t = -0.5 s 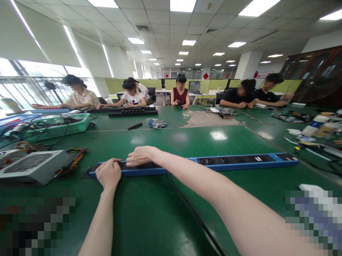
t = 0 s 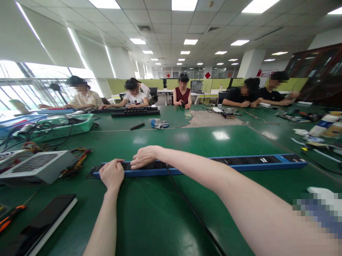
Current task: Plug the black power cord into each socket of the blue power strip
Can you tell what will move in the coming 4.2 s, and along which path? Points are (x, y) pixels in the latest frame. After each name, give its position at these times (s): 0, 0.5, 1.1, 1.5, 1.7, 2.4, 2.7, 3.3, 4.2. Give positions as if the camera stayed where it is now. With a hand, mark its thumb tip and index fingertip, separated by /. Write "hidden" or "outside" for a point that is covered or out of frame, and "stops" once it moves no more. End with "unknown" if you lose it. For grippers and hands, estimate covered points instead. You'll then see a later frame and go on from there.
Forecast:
black power cord: (184, 199) (184, 201) (184, 200) (187, 202) (188, 204) (189, 205) (187, 202) (198, 201) (204, 210)
left hand: (119, 163)/(124, 161) (119, 163)/(124, 161) (120, 163)/(124, 161) (120, 163)/(124, 161) (120, 163)/(124, 161) (120, 163)/(124, 161) (120, 163)/(124, 161) (121, 163)/(125, 161) (135, 161)/(137, 160)
right hand: (137, 163)/(136, 166) (134, 166)/(136, 167) (133, 168)/(136, 169) (133, 168)/(136, 169) (133, 167)/(136, 168) (134, 166)/(138, 166) (136, 165)/(137, 165) (146, 162)/(146, 162) (145, 166)/(146, 167)

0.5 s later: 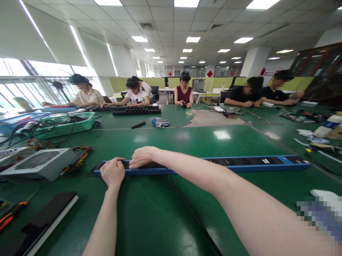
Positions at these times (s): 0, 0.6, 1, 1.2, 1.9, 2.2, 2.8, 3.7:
black power cord: (184, 202) (184, 201) (187, 203) (188, 205) (189, 206) (187, 203) (198, 202) (204, 212)
left hand: (119, 162)/(124, 161) (120, 162)/(124, 161) (120, 162)/(125, 161) (120, 162)/(124, 161) (120, 162)/(124, 161) (120, 162)/(125, 161) (121, 163)/(125, 161) (135, 161)/(137, 160)
right hand: (134, 166)/(136, 167) (133, 168)/(136, 169) (133, 168)/(136, 169) (133, 167)/(136, 168) (134, 166)/(138, 166) (136, 164)/(137, 165) (146, 162)/(146, 162) (145, 166)/(146, 167)

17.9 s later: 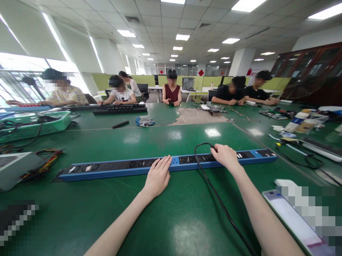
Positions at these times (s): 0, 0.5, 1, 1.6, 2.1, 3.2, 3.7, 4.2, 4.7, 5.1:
black power cord: (213, 188) (214, 187) (215, 187) (211, 188) (213, 188) (214, 188) (214, 187) (218, 189) (245, 191) (259, 175)
right hand: (212, 148)/(217, 152) (214, 148)/(220, 155) (214, 148)/(220, 155) (213, 150)/(220, 155) (212, 149)/(217, 153) (211, 150)/(216, 153) (212, 149)/(217, 150) (226, 150)/(228, 149) (235, 147)/(235, 147) (235, 154)/(231, 151)

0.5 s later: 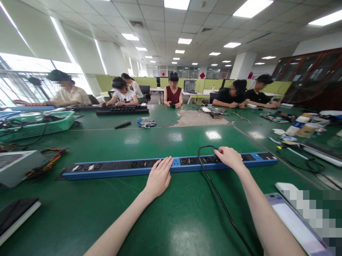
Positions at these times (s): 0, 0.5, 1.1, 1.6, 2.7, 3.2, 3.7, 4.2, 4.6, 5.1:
black power cord: (215, 189) (216, 189) (212, 190) (214, 190) (215, 189) (215, 189) (219, 191) (246, 193) (260, 177) (232, 156)
right hand: (215, 150)/(221, 157) (215, 150)/(221, 157) (214, 152)/(221, 157) (213, 151)/(219, 155) (212, 152)/(217, 155) (214, 151)/(218, 152) (227, 152)/(229, 151) (236, 149)/(236, 150) (236, 156)/(232, 153) (233, 157)/(233, 156)

